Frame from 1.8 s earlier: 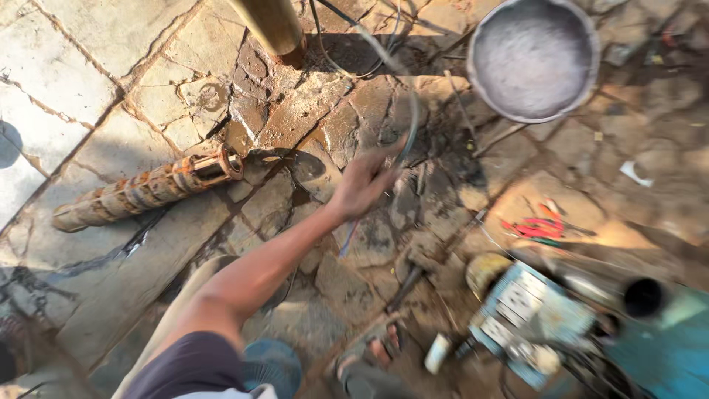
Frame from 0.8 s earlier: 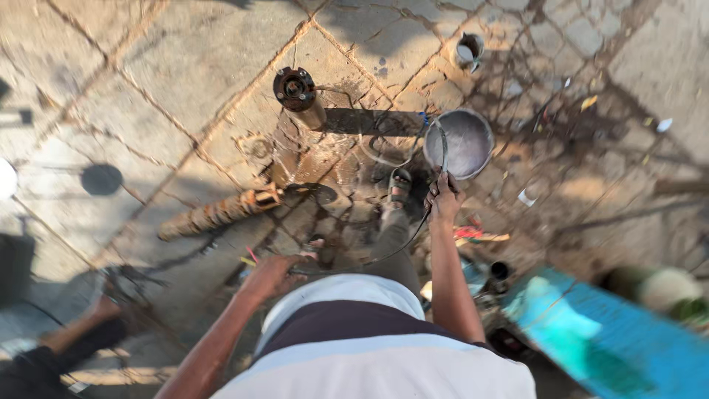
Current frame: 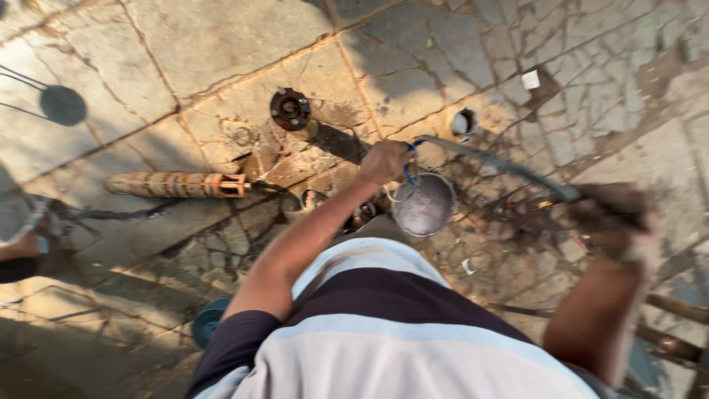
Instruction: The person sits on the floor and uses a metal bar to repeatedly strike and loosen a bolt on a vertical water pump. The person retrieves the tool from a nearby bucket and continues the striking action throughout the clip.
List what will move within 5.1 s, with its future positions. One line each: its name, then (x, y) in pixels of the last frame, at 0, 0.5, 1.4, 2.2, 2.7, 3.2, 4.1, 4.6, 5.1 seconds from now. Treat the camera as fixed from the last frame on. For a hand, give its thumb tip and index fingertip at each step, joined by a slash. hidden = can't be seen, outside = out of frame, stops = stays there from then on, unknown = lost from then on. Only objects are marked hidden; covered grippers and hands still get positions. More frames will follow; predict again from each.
rusty cylindrical pump motor: (292, 112) (292, 112) (292, 112) (292, 112) (285, 93) (277, 74) (290, 85) hidden hidden
flat grey electric cable: (521, 173) (664, 88) (344, 55) stops
short blue wire piece: (411, 161) (285, 199) (336, 196) (347, 180) hidden hidden (331, 177) stops
left hand: (418, 157)/(409, 152) (299, 211)/(298, 210) (329, 194)/(327, 196) (347, 172)/(341, 171) (335, 137)/(331, 137) (334, 134)/(327, 141) (327, 178)/(319, 175) (337, 178)/(331, 180) (335, 176)/(330, 178)
right hand: (607, 216)/(580, 190) (652, 6)/outside (339, 120)/(330, 101) (343, 100)/(339, 79) unknown

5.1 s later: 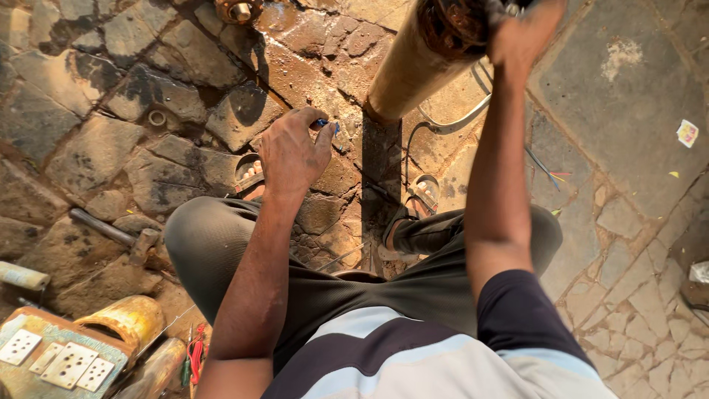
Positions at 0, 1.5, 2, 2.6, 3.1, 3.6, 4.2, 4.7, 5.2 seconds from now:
rusty cylindrical pump motor: hidden (439, 83) (437, 65) (427, 95) (439, 109) (423, 74) (415, 68) (406, 77) (407, 81)
short blue wire piece: (326, 124) (386, 97) outside (449, 10) (465, 25) outside (340, 20) (217, 80) (266, 340)
left hand: (330, 129)/(320, 122) (360, 95)/(356, 99) outside (459, 22)/(450, 31) (461, 53)/(428, 78) outside (430, 13)/(435, 20) (198, 79)/(188, 63) (260, 314)/(263, 334)

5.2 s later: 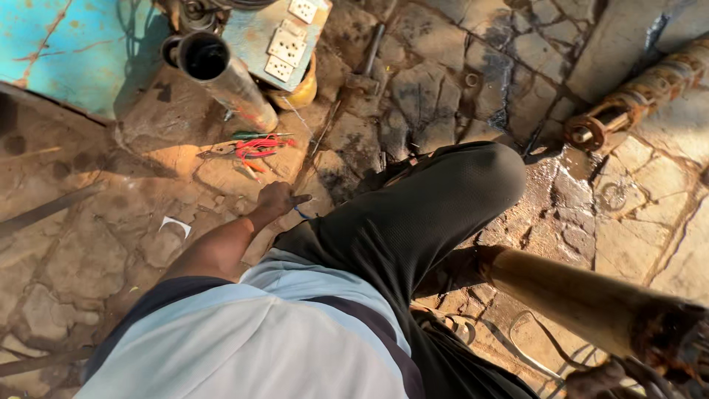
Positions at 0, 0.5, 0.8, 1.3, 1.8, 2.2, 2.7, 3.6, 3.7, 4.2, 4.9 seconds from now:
short blue wire piece: (301, 213) (306, 160) (305, 183) stops
blue socket box: (277, 39) (277, 39) (277, 39) (273, 33) (298, 5) outside (309, 6) (317, 24) stops
left hand: (313, 200)/(289, 205) (302, 152)/(291, 155) (303, 98)/(283, 96) (298, 59)/(287, 67) (332, 5)/(306, 27) outside outside/(316, 17) (268, 166)/(260, 162) (256, 146)/(248, 142) (304, 124)/(305, 126) (301, 88)/(299, 88)
right hand: (647, 364)/(676, 374) (495, 291)/(511, 266) (484, 292)/(504, 277) (478, 302)/(495, 287) (475, 299)/(490, 284) (462, 296)/(475, 283) (461, 293)/(475, 280) (467, 298)/(481, 290) (467, 303)/(481, 297) (461, 320)/(467, 321) (463, 309)/(461, 310)

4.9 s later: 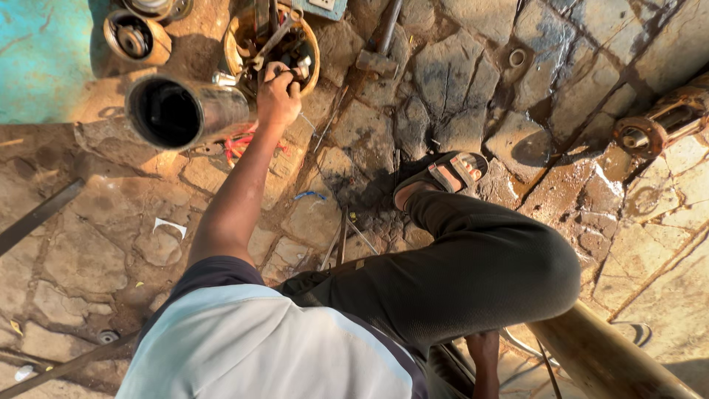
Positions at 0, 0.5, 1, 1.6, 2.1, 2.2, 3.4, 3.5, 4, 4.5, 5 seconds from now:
flat dark metal bar: (266, 17) (266, 17) outside (275, 31) (406, 198) (435, 238) (477, 356) (453, 342) outside (514, 395) outside
thin metal screwdriver: (330, 249) (330, 249) hidden hidden hidden hidden (359, 140) (376, 146) outside outside outside
left hand: (300, 77)/(297, 77) (288, 106)/(291, 88) outside (321, 62)/(300, 43) (375, 168)/(371, 178) (393, 201)/(386, 207) (346, 132)/(347, 123) (362, 127)/(370, 128) outside outside outside
right hand: (468, 318)/(466, 316) (470, 313)/(469, 312) (481, 312)/(488, 304) (465, 311)/(469, 306) (447, 296)/(450, 269) (452, 283)/(445, 258) (464, 359)/(456, 353) (456, 352)/(451, 344) outside (500, 394)/(477, 392) outside

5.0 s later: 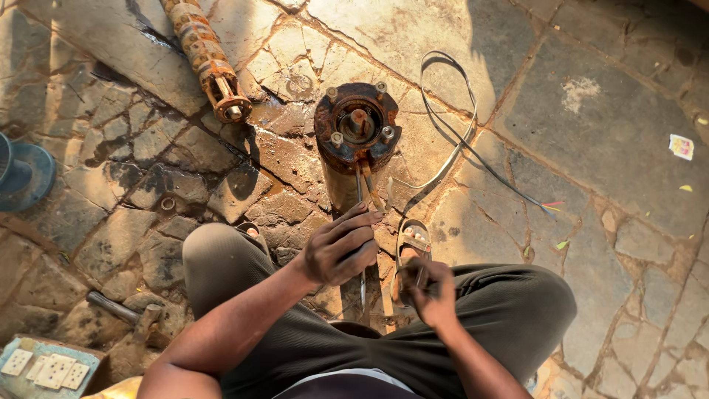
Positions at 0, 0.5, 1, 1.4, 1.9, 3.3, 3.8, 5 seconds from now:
flat dark metal bar: (422, 279) (418, 297) (454, 244) (448, 253) (545, 223) (433, 192) (485, 214) (505, 157)
thin metal screwdriver: (361, 233) (384, 217) (407, 202) (410, 193) (434, 172) (375, 204) (416, 177) (410, 144)
left hand: (381, 252)/(373, 247) (402, 225)/(398, 221) (426, 208)/(422, 205) (417, 201)/(427, 193) (407, 167)/(420, 153) (390, 222)/(393, 215) (421, 183)/(430, 175) (418, 150)/(423, 141)
right hand: (402, 267)/(406, 286) (402, 283)/(412, 304) (434, 253)/(443, 276) (433, 246)/(449, 275) (491, 198)/(491, 216) (414, 203)/(408, 219) (464, 210)/(464, 223) (493, 177)/(495, 163)

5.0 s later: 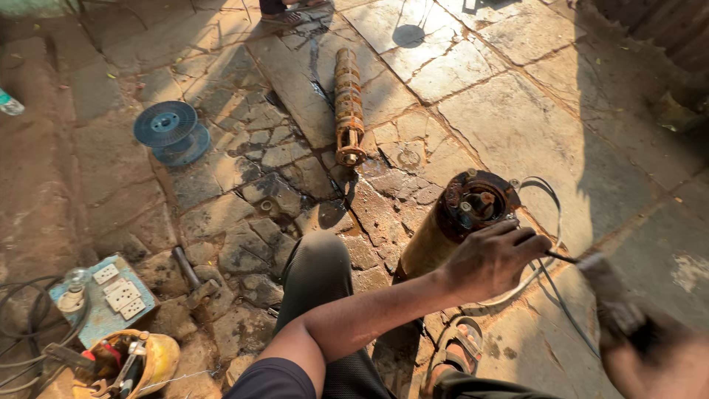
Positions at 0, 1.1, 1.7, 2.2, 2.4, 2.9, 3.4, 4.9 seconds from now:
flat dark metal bar: (615, 297) (614, 270) (588, 336) outside outside (499, 385) (500, 379) (497, 393)
thin metal screwdriver: (526, 246) (452, 172) (478, 288) (472, 307) (472, 307) (476, 303) (477, 299) (476, 309)
left hand: (532, 254)/(541, 248) (462, 180)/(474, 188) (482, 324)/(505, 321) (475, 332)/(493, 328) (476, 329)/(491, 323) (480, 328)/(494, 321) (483, 312)/(498, 313) (481, 327)/(500, 321)
right hand: (596, 311)/(600, 298) (588, 275)/(602, 311) (555, 312)/(554, 327) (477, 373)/(489, 398) (478, 381)/(479, 398) (494, 369)/outside (489, 369)/(491, 368) (496, 368)/outside

